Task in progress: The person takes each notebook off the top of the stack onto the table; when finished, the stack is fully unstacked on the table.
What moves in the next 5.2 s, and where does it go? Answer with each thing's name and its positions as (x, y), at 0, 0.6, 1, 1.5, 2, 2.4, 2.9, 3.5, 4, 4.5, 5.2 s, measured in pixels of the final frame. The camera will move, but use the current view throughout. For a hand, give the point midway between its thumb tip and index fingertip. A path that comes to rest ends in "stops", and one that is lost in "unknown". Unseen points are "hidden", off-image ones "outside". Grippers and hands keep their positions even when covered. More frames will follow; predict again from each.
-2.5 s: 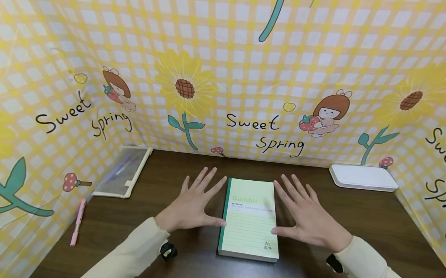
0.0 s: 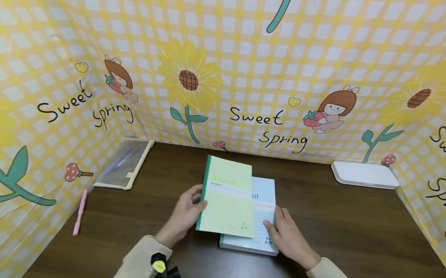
green Gambit notebook: (227, 195) (172, 179) (174, 183) (175, 183) (161, 176) stops
blue Gambit notebook: (256, 215) (256, 215) (256, 215) (256, 215) (256, 215) (256, 215) (256, 215) (251, 211) (248, 209) (231, 194) (206, 186)
left hand: (200, 191) (147, 176) (149, 182) (153, 181) (215, 202) (224, 207) (226, 206) (223, 206) (220, 205) (205, 192) (182, 184)

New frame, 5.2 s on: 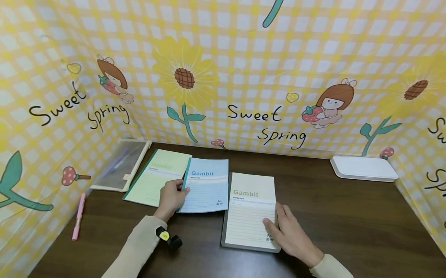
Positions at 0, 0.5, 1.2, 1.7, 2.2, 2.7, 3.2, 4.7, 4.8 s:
beige Gambit notebook: (251, 210) (251, 210) (251, 210) (251, 210) (258, 210) (271, 203) (313, 192) (307, 200) (307, 200)
left hand: (181, 184) (181, 187) (226, 210) (225, 208) (222, 207) stops
right hand: (261, 208) (260, 209) (260, 207) (259, 210) (266, 215) (279, 208) (321, 198) (261, 216) (262, 216)

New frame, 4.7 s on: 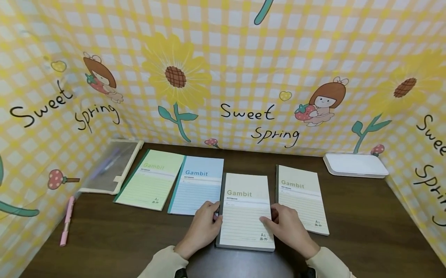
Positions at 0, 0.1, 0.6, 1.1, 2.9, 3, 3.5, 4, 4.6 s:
beige Gambit notebook: (246, 210) (246, 210) (246, 208) (246, 207) hidden (123, 252) stops

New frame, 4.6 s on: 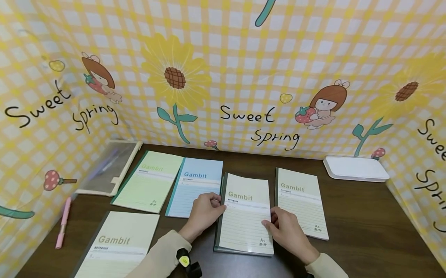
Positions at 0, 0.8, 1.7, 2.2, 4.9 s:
beige Gambit notebook: (246, 212) (230, 215) (183, 263) hidden (183, 266)
left hand: (217, 202) (202, 205) (147, 263) unknown

